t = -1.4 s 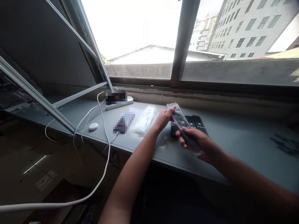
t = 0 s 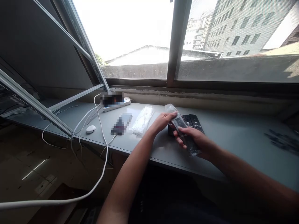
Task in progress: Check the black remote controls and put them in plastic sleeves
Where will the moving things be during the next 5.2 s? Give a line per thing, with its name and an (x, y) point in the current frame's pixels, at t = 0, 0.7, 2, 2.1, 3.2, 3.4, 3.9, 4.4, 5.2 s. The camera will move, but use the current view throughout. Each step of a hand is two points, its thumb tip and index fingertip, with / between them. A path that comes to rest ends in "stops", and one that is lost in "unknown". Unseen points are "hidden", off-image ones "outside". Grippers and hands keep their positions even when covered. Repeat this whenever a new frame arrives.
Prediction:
black remote control: (183, 131) (182, 133) (188, 132) (188, 132) (188, 133) (188, 132) (188, 132) stops
clear plastic sleeve: (182, 128) (174, 116) (159, 108) (159, 107) (160, 110) (160, 108) (162, 109) (162, 110) (162, 107)
left hand: (178, 112)/(180, 119) (174, 109)/(180, 115) (161, 104)/(161, 99) (169, 107)/(167, 102) (142, 101)/(148, 99) (149, 101)/(152, 99) (153, 100)/(153, 98) (153, 101)/(160, 103) (158, 104)/(157, 102)
right hand: (177, 128)/(175, 128) (174, 124)/(171, 127) (179, 121)/(173, 118) (179, 121)/(173, 119) (176, 124)/(172, 122) (178, 123)/(172, 121) (179, 122)/(174, 121) (181, 120)/(177, 118) (182, 119)/(178, 115)

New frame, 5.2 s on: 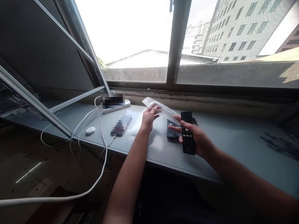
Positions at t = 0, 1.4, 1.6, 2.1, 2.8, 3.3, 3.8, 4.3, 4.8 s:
black remote control: (188, 133) (192, 134) (193, 134) (193, 133) (189, 136) (178, 123) (181, 112) (180, 110) (180, 110)
clear plastic sleeve: (162, 110) (155, 116) (160, 121) (142, 114) (140, 120) stops
left hand: (158, 106)/(157, 104) (148, 100)/(153, 101) (157, 108)/(161, 109) (149, 106)/(145, 107) (195, 114)/(186, 119) (174, 105)/(171, 106) (179, 108)/(182, 109) (178, 109)/(180, 104) (180, 111)/(184, 109)
right hand: (180, 122)/(176, 118) (190, 116)/(179, 116) (191, 115)/(179, 115) (191, 115)/(178, 116) (189, 115)/(175, 124) (181, 122)/(175, 122) (185, 119)/(181, 117) (185, 119)/(178, 117) (186, 119)/(182, 115)

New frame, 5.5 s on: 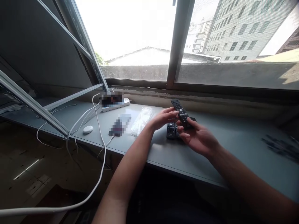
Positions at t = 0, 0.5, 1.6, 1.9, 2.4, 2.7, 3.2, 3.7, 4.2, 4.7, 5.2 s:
black remote control: (181, 113) (181, 113) (181, 114) (179, 113) (181, 115) (180, 116) (168, 102) (178, 111) (181, 116) (175, 108) (181, 114)
left hand: (179, 112)/(182, 112) (178, 110)/(181, 107) (178, 111)/(183, 109) (177, 108)/(180, 106) (176, 107)/(179, 104) (180, 112)/(185, 113) (170, 104)/(170, 99) (178, 115)/(182, 108) (179, 118)/(184, 112) (174, 106)/(177, 106) (179, 111)/(182, 114)
right hand: (187, 120)/(182, 116) (188, 119)/(182, 116) (186, 121)/(177, 119) (186, 121)/(180, 118) (186, 120)/(180, 117) (184, 123)/(183, 115) (187, 121)/(180, 119) (191, 119)/(186, 115) (192, 119)/(185, 115) (183, 121)/(175, 123) (185, 119)/(181, 118)

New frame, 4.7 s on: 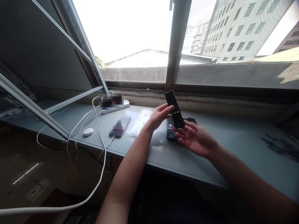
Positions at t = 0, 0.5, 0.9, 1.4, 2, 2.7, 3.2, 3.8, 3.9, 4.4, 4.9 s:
black remote control: (175, 110) (181, 115) (182, 117) (177, 118) (175, 123) (165, 120) (162, 126) (164, 128) stops
left hand: (173, 107)/(176, 107) (178, 112)/(181, 115) (176, 107)/(179, 111) (178, 109)/(180, 110) (176, 135)/(189, 127) (165, 109)/(165, 110) (162, 117)/(160, 112) (165, 118)/(164, 117) (164, 118)/(164, 117) (164, 113)/(162, 115) (159, 111)/(157, 111)
right hand: (183, 122)/(175, 123) (185, 119)/(180, 119) (189, 119)/(181, 117) (181, 127)/(179, 116) (179, 130)/(179, 121) (169, 142)/(164, 148) stops

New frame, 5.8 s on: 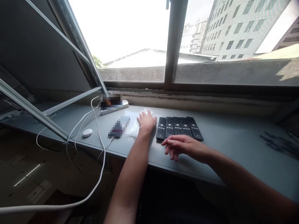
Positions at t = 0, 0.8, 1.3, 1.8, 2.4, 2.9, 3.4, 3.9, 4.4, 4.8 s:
clear plastic sleeve: (137, 124) (137, 124) (137, 123) (148, 113) (154, 111) (162, 111) (165, 112) (175, 121) (178, 120) (178, 116)
left hand: (155, 117)/(148, 111) (155, 118)/(147, 114) (155, 118)/(147, 115) (155, 106)/(157, 95) (156, 109)/(158, 101) (165, 109)/(168, 107) (167, 109)/(171, 108) (180, 118)/(182, 116) (180, 117)/(180, 114) (181, 120)/(181, 116)
right hand: (167, 141)/(163, 147) (167, 142)/(162, 148) (166, 142)/(162, 148) (173, 133)/(167, 139) (172, 134)/(168, 139) (173, 132)/(168, 134) (173, 131)/(168, 132) (176, 127)/(172, 125) (178, 125)/(174, 121) (183, 122)/(178, 118)

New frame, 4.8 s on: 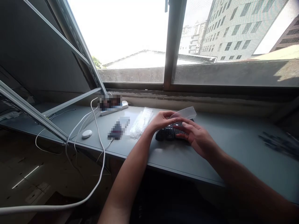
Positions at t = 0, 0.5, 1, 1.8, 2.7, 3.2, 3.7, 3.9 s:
clear plastic sleeve: (177, 118) (174, 105) (168, 108) (165, 112) (165, 114) (165, 114) (166, 115) (162, 111)
left hand: (181, 120)/(181, 117) (171, 108)/(173, 105) (169, 107)/(166, 101) (174, 119)/(177, 112) (169, 110)/(169, 111) (170, 110)/(170, 112) (170, 109)/(173, 113) (165, 105)/(171, 110)
right hand: (182, 123)/(177, 118) (183, 122)/(179, 119) (176, 129)/(171, 124) (183, 121)/(181, 120) (180, 127)/(174, 121) (179, 128)/(173, 120) (177, 132)/(172, 125) (178, 131)/(172, 125)

